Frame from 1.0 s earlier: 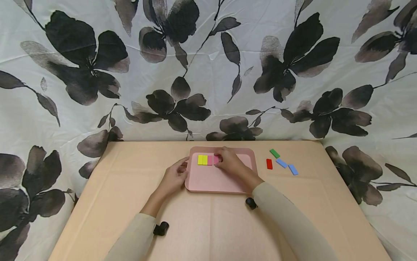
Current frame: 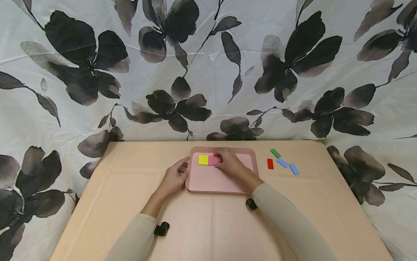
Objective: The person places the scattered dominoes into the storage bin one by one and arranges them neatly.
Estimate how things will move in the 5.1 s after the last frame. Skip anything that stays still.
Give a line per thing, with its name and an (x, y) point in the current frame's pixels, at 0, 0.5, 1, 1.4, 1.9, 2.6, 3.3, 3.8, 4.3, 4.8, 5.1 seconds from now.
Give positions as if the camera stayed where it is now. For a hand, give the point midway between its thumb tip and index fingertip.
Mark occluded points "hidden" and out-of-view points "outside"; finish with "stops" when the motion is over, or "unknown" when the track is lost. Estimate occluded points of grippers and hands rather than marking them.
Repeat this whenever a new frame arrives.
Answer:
red domino: (270, 164) (270, 164) (270, 164) (270, 164) (270, 164) (270, 164) (271, 163) (271, 163) (270, 165) (266, 163) (261, 160)
right hand: (213, 161) (213, 162) (215, 162) (221, 161) (242, 157) (271, 159) (270, 164) (270, 164) (269, 166) (264, 164) (259, 161)

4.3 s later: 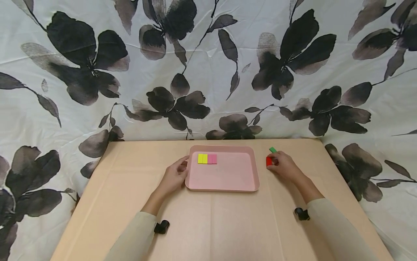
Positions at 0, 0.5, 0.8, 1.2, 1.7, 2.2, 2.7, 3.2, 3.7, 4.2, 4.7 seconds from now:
red domino: (268, 162) (264, 159) (259, 156) (248, 155) (233, 157) (223, 159) (221, 159) stops
right hand: (268, 163) (263, 161) (257, 158) (246, 157) (231, 158) (221, 162) (219, 160) (217, 161) (217, 160) (217, 160) (220, 159)

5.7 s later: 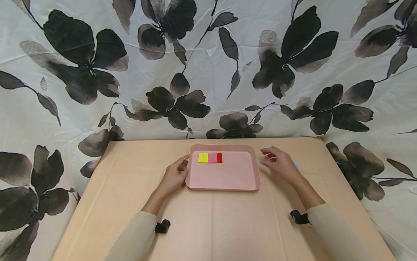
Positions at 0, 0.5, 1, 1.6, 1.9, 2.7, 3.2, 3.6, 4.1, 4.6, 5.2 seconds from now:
blue domino: (282, 160) (282, 160) (282, 161) (278, 164) (278, 164) (268, 159) (251, 152) (237, 153) (229, 156) (225, 158) (224, 157)
right hand: (261, 157) (278, 158) (280, 161) (277, 165) (277, 166) (267, 160) (248, 154) (234, 154) (227, 157) (223, 159) (222, 160)

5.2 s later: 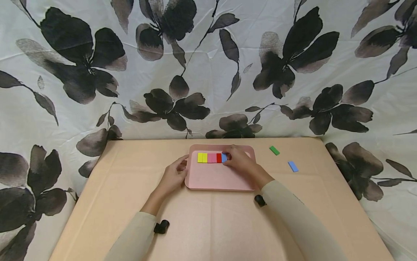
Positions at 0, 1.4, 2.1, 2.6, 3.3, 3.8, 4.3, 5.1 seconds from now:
right hand: (221, 160) (222, 159) (235, 156) (260, 156) (285, 161) (291, 166) (291, 169) (288, 168)

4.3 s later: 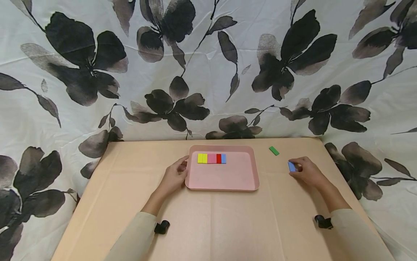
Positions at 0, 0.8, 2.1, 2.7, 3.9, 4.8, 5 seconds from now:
blue domino: (292, 167) (287, 166) (247, 157) (234, 156) (228, 159) stops
right hand: (290, 168) (287, 167) (245, 157) (232, 157) (226, 161) stops

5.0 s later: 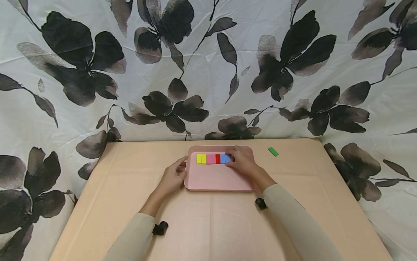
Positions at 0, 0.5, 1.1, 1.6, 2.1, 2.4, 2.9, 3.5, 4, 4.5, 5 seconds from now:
green domino: (273, 152) (273, 152) (273, 152) (273, 152) (273, 152) (274, 155) (273, 155) (272, 156) (271, 155) (264, 151) (251, 151)
right hand: (224, 161) (224, 160) (226, 159) (242, 153) (267, 153) (273, 155) (272, 155) (271, 155) (269, 155) (262, 152) (248, 152)

